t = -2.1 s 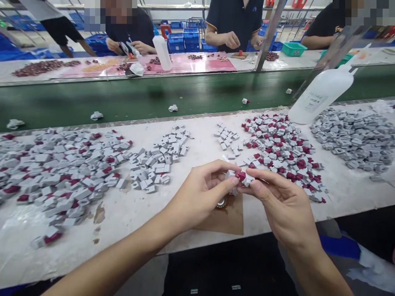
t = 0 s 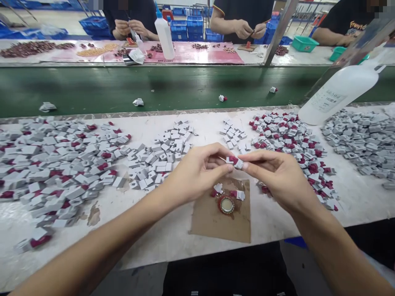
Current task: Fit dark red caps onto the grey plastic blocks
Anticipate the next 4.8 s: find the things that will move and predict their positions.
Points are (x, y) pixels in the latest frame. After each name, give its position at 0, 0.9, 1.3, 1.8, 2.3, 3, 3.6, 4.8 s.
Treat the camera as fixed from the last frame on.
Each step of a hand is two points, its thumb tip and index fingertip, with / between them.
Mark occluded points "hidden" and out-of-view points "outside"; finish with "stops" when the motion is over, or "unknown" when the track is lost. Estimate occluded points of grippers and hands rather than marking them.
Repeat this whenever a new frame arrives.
grey block with dark red cap: (237, 163) (202, 95) stops
grey block with dark red cap: (222, 98) (247, 105) (269, 147) (276, 192) (243, 214) (262, 191) (250, 192) (209, 98)
grey block with dark red cap: (273, 90) (273, 90) (273, 90) (273, 90) (273, 90) (273, 90) (273, 90) (220, 84)
small grey plastic block: (229, 160) (198, 96) stops
small grey plastic block: hidden hidden hidden (218, 164) (223, 185) (243, 185) (241, 188) hidden
left hand: (237, 165)/(237, 162) (213, 119)/(218, 114) (218, 136)/(220, 135) (218, 169)/(217, 164) (224, 186)/(219, 179) (245, 181)/(241, 175) (248, 188)/(246, 185) (212, 100)/(210, 94)
right hand: (237, 165)/(236, 160) (241, 103)/(243, 103) (265, 149)/(262, 145) (267, 194)/(265, 188) (245, 210)/(236, 213) (261, 188)/(263, 182) (251, 191)/(253, 186) (215, 88)/(217, 85)

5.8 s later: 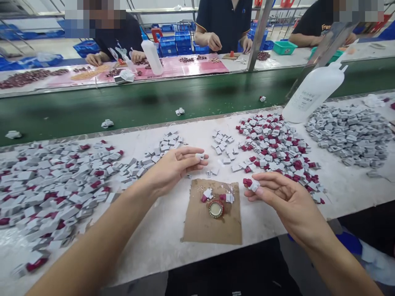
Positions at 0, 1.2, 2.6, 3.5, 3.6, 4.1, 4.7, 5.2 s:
grey block with dark red cap: (251, 184) (213, 217) (240, 180) (206, 106) (205, 105) (190, 106) stops
grey block with dark red cap: (263, 99) (263, 99) (263, 99) (262, 125) (261, 128) (261, 143) (256, 215) (254, 213)
small grey plastic block: (200, 156) hidden (229, 175) (198, 125) (196, 121) (187, 106) stops
left hand: (204, 155)/(205, 153) (185, 180)/(191, 180) (237, 179)/(235, 172) unknown
right hand: (253, 185)/(251, 179) (227, 215)/(220, 212) (242, 176)/(240, 170) (204, 101)/(207, 98) (208, 102)/(209, 100) (258, 137)/(255, 142) (263, 217)/(254, 214) (262, 217)/(260, 218)

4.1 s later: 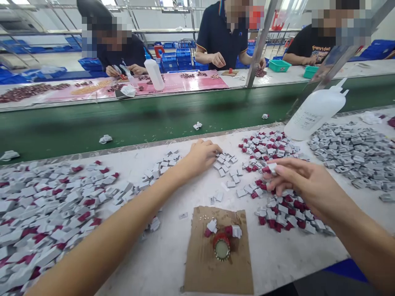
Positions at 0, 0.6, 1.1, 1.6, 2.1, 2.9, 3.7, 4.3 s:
grey block with dark red cap: (270, 169) (279, 276) (276, 270) (242, 270) (232, 268) (254, 231) (224, 180) (200, 126)
small grey plastic block: hidden hidden (195, 184) (195, 224) (207, 222) (237, 216) (218, 178) hidden
left hand: (212, 157)/(220, 156) (202, 170)/(201, 174) (203, 194)/(199, 190) (204, 240)/(201, 230) (214, 234)/(214, 228) (246, 228)/(244, 215) (226, 183)/(226, 180) (200, 129)/(198, 126)
right hand: (268, 165)/(262, 165) (280, 260)/(269, 255) (279, 258)/(275, 259) (251, 254)/(248, 257) (243, 256)/(240, 266) (259, 218)/(260, 218) (227, 179)/(227, 177) (205, 121)/(206, 119)

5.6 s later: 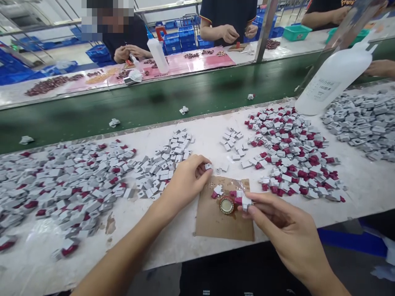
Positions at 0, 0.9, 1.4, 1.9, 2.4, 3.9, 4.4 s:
grey block with dark red cap: (243, 201) (248, 191) (252, 179) (236, 156) (206, 110) (135, 110) (135, 110)
grey block with dark red cap: (251, 97) (251, 97) (251, 97) (251, 97) (251, 97) (262, 203) (263, 204)
small grey plastic block: (208, 166) (221, 163) (242, 173) (235, 158) hidden (132, 111) (132, 111)
left hand: (208, 169)/(211, 168) (228, 171)/(225, 164) (251, 182)/(247, 172) (247, 166)/(243, 163) (207, 113)/(207, 115) (206, 162)/(208, 164) (209, 164)/(210, 162)
right hand: (248, 205)/(243, 195) (256, 188)/(253, 181) (259, 173)/(257, 167) (245, 160)/(242, 155) (221, 102)/(215, 96) (270, 207)/(265, 207) (270, 210)/(264, 203)

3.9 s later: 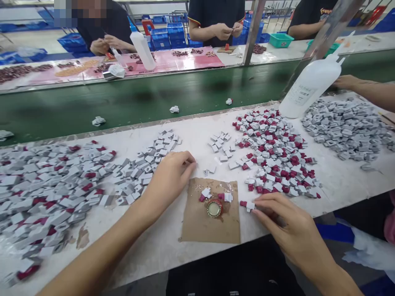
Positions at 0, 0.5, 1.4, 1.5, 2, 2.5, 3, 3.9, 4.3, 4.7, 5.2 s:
grey block with dark red cap: (248, 205) (248, 206) (215, 216) (214, 215) (244, 176) (231, 177) (164, 113) (179, 107) stops
grey block with dark red cap: (229, 101) (229, 101) (229, 101) (229, 101) (229, 101) (229, 101) (229, 101) (244, 143) (253, 209) (251, 214) (208, 223)
small grey plastic block: hidden (194, 166) (201, 177) (201, 176) (220, 179) (218, 175) (196, 139) (176, 108) stops
small grey plastic block: hidden hidden hidden hidden hidden hidden hidden hidden (194, 155) (196, 160) (196, 171)
left hand: (193, 165)/(195, 167) (196, 167)/(197, 165) (210, 179)/(210, 175) (211, 178)/(210, 174) (235, 178)/(236, 171) (235, 179)/(235, 175) (170, 120)/(167, 117) (205, 143)/(212, 143) (197, 156)/(196, 160) (201, 163)/(199, 162) (206, 175)/(200, 171)
right hand: (255, 209)/(251, 208) (255, 212)/(249, 205) (226, 219)/(215, 222) (226, 218)/(216, 222) (250, 174)/(249, 171) (237, 176)/(238, 172) (193, 114)/(182, 105) (253, 162)/(253, 154) (255, 208)/(251, 203) (256, 211)/(250, 209) (229, 219)/(216, 220)

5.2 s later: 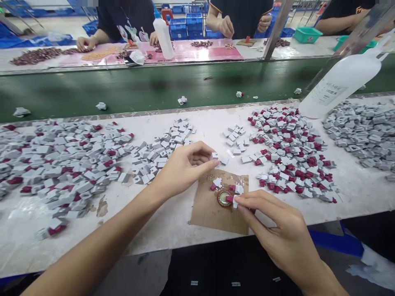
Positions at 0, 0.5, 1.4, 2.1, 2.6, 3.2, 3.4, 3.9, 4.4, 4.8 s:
grey block with dark red cap: (233, 200) (260, 171) (227, 143) (201, 94) (197, 94) stops
grey block with dark red cap: (239, 94) (239, 94) (239, 94) (213, 85) (271, 161) (275, 206) (261, 204) (232, 204) (255, 178) (255, 172)
small grey plastic block: (215, 155) (241, 168) (226, 149) (203, 109) (194, 95) stops
small grey plastic block: hidden hidden hidden hidden hidden (217, 148) (220, 159) (220, 166) (232, 167) (244, 169)
left hand: (221, 163)/(215, 159) (252, 177)/(246, 170) (243, 164)/(239, 159) (204, 100)/(201, 96) (221, 130)/(230, 128) (219, 153)/(220, 148) (223, 165)/(221, 159) (226, 175)/(222, 166) (241, 174)/(236, 166) (252, 177)/(250, 170)
right hand: (241, 207)/(230, 205) (269, 174)/(268, 169) (242, 160)/(241, 157) (211, 92)/(209, 91) (271, 162)/(268, 160) (277, 209)/(276, 207) (266, 207)/(263, 204) (240, 206)/(232, 207) (260, 181)/(260, 177) (261, 173)/(259, 171)

